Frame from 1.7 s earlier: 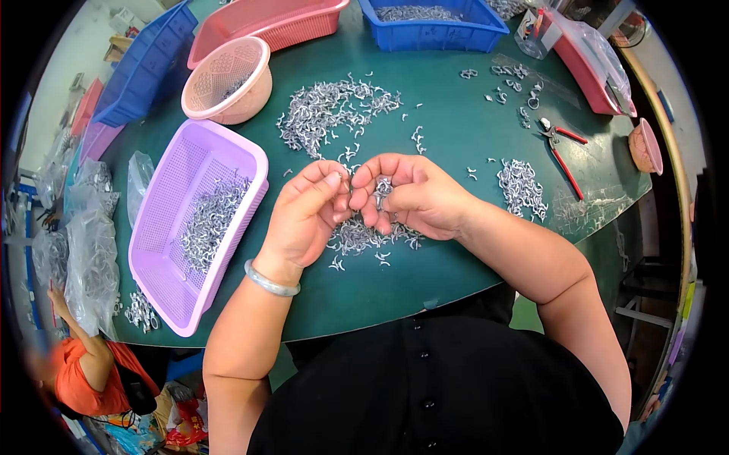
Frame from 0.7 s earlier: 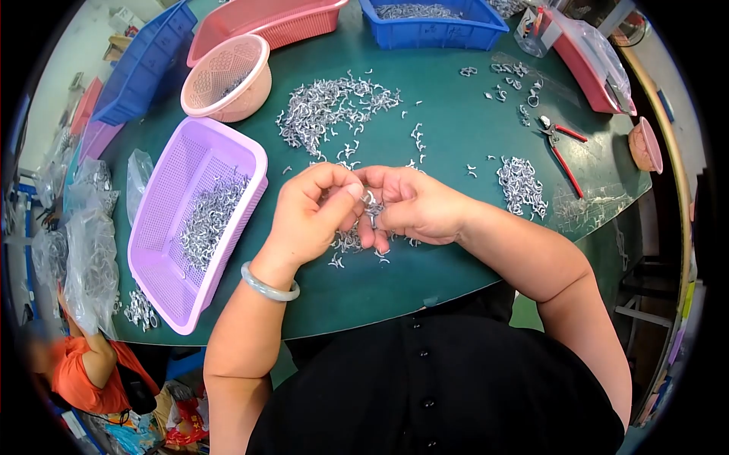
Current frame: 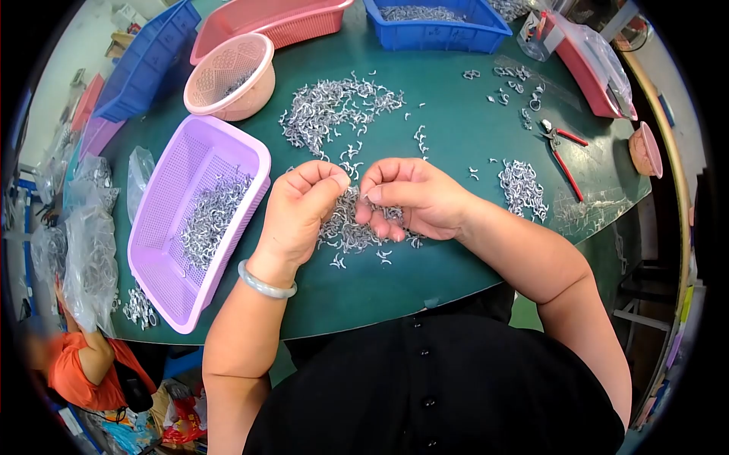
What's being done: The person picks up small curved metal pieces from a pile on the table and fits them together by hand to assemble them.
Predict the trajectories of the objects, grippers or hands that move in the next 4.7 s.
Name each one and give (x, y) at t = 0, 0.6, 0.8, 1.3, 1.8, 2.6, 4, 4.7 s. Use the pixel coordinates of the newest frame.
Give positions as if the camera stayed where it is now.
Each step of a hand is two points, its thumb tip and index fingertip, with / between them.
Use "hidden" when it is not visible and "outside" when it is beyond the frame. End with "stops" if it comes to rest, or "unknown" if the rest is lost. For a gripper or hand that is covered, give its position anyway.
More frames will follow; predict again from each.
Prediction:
handful of small curved metal pieces: (390, 212) (391, 211) (391, 211) (389, 209) (383, 199) (383, 203) (388, 202) (386, 197)
left hand: (341, 178)/(346, 181) (349, 181)/(353, 185) (349, 181)/(353, 186) (348, 179)/(352, 188) (329, 173)/(338, 171) (359, 198)/(364, 190) (342, 176)/(349, 184) (361, 201)/(365, 181)
right hand: (370, 190)/(367, 195) (366, 188)/(367, 197) (367, 185)/(367, 197) (371, 184)/(366, 196) (380, 178)/(364, 175) (377, 186)/(358, 177) (381, 186)/(368, 184) (383, 179)/(365, 174)

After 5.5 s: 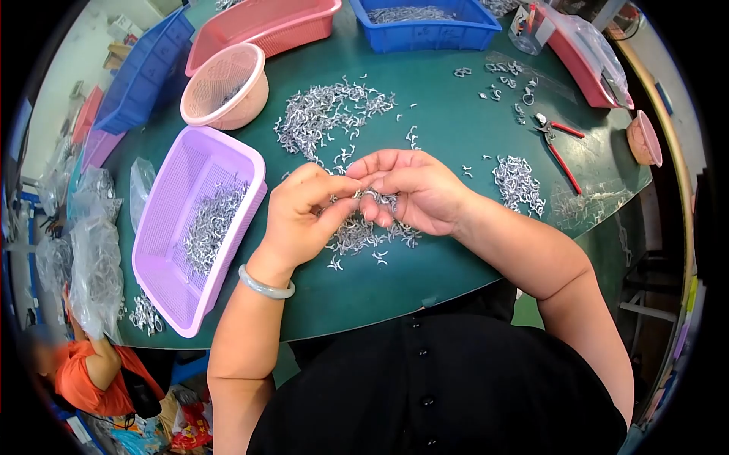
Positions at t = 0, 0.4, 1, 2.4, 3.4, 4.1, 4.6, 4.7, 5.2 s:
small curved metal piece: (358, 195) (339, 189) hidden (353, 187) (342, 173) (370, 165) hidden hidden hidden
left hand: (350, 205)/(358, 185) (341, 203)/(341, 180) (324, 184)/(330, 169) (343, 183)/(351, 188) (332, 176)/(344, 189) (364, 158)/(369, 164) (520, 187)/(502, 184) (526, 185)/(508, 182) (337, 172)/(336, 173)
right hand: (373, 183)/(356, 175) (374, 180)/(354, 174) (377, 177)/(356, 170) (364, 190)/(358, 174) (362, 193)/(346, 175) (366, 204)/(349, 185) (328, 196)/(320, 209) (348, 199)/(338, 214) (363, 196)/(351, 171)

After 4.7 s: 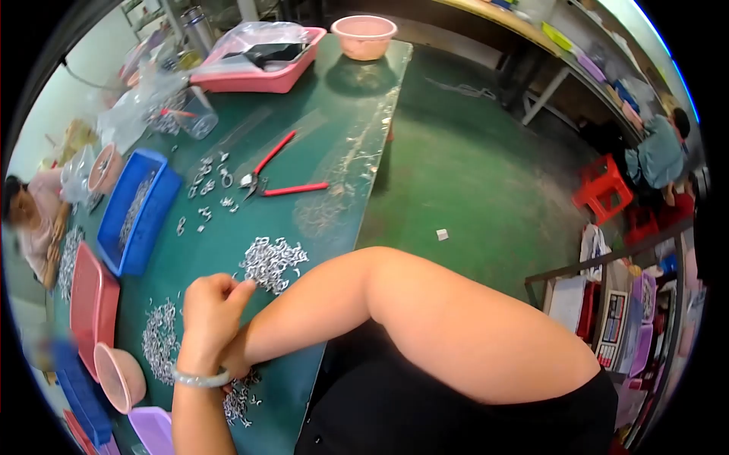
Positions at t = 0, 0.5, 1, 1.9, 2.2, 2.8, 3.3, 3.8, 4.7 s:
left hand: (246, 285)/(236, 301) (179, 394)/(181, 392) (191, 394)/(194, 394) (191, 398)/(200, 396) (191, 396)/(202, 398) (185, 409)/(181, 400) (205, 395)/(199, 389) (196, 398)/(196, 394) (175, 404)/(178, 401)
right hand: (209, 387)/(217, 397) (201, 389)/(187, 380) (202, 390)/(186, 379) (191, 389)/(192, 389) (193, 392)/(194, 393) (180, 374)/(182, 381) (184, 378)/(188, 388) stops

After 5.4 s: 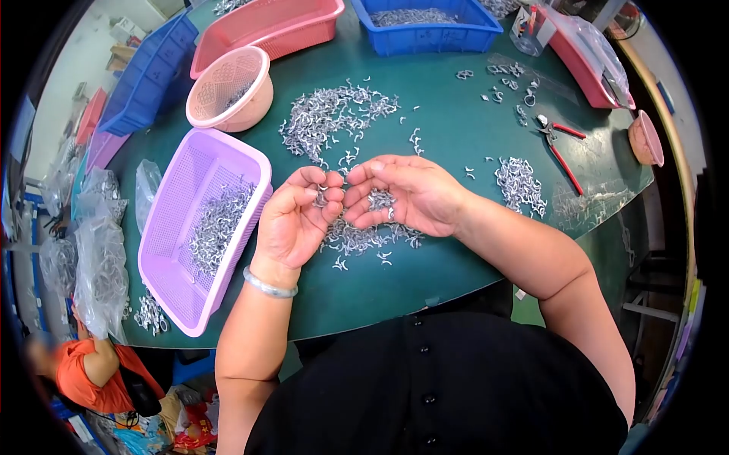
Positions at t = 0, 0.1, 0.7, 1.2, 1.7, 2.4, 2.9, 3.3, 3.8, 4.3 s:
left hand: (313, 180)/(323, 174) (324, 186)/(333, 179) (378, 220)/(379, 212) (357, 208)/(357, 204) (349, 203)/(346, 195) (359, 209)/(352, 201) (315, 188)/(318, 186) (358, 207)/(365, 195) (362, 210)/(367, 202) (338, 187)/(344, 186)
right hand: (374, 163)/(356, 178) (372, 166)/(355, 181) (377, 158)/(358, 176) (371, 165)/(360, 180) (364, 190)/(361, 198) (366, 188)/(357, 195) (373, 164)/(358, 178) (375, 161)/(355, 176) (371, 168)/(348, 182) (362, 192)/(358, 197)

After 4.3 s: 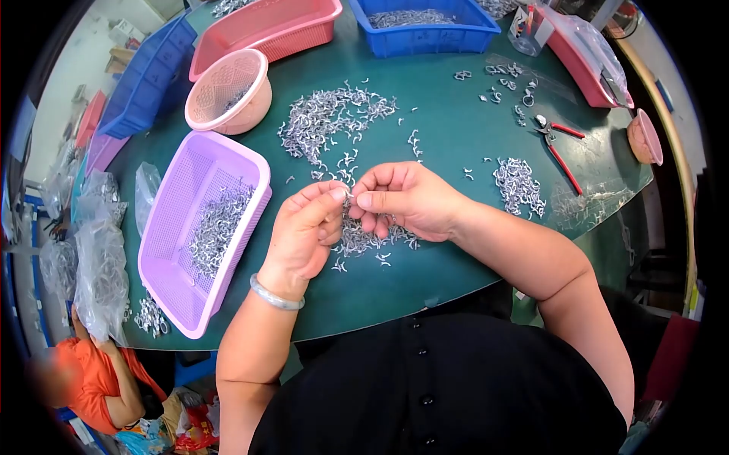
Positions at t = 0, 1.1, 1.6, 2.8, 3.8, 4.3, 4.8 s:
handful of small curved metal pieces: hidden (379, 203) (377, 211) hidden (514, 197) (419, 184) (376, 184)
small bunch of assembled metal pieces: hidden (318, 223) hidden (316, 211) (287, 207) hidden hidden
left hand: (337, 189)/(343, 188) (328, 200)/(340, 189) (359, 214)/(364, 207) (348, 201)/(352, 187) (282, 176)/(304, 174) (202, 221)/(200, 206) (341, 180)/(371, 180)
right hand: (361, 194)/(357, 199) (371, 169)/(355, 186) (368, 175)/(353, 193) (362, 196)/(360, 202) (499, 168)/(499, 184) (426, 140)/(400, 162) (392, 134)/(355, 159)

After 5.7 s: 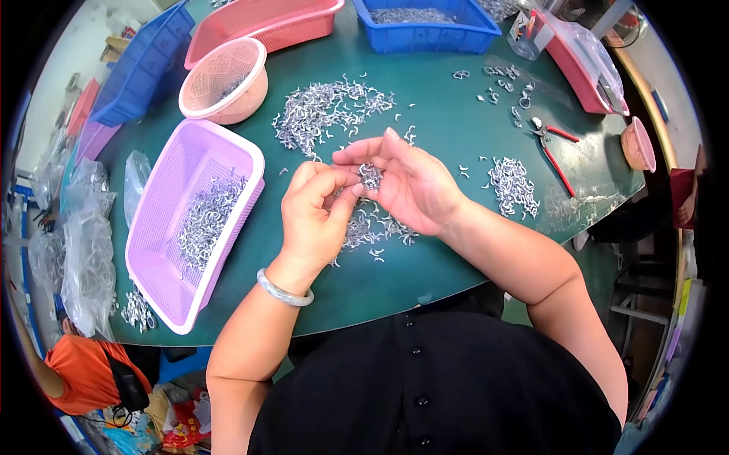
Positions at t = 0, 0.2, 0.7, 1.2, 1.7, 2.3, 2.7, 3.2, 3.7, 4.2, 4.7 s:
handful of small curved metal pieces: (370, 176) (373, 174) (379, 183) (384, 168) (373, 178) (378, 204) (388, 214) (386, 201) (386, 202) (387, 205) (388, 208)
left hand: (355, 190)/(356, 178) (340, 179)/(338, 178) (503, 175)/(503, 169) (347, 164)/(349, 157) (367, 197)/(360, 188) (352, 191)/(347, 192) (352, 187)/(351, 192) (346, 183)/(354, 181) stops
right hand: (392, 127)/(357, 150) (396, 125)/(358, 146) (375, 154)/(354, 172) (409, 117)/(374, 139) (399, 130)/(362, 153) (365, 178)/(354, 183) (363, 187)/(363, 191) (369, 172)/(367, 182) (368, 176)/(369, 184) (370, 181)/(365, 183) (367, 182)/(363, 188)

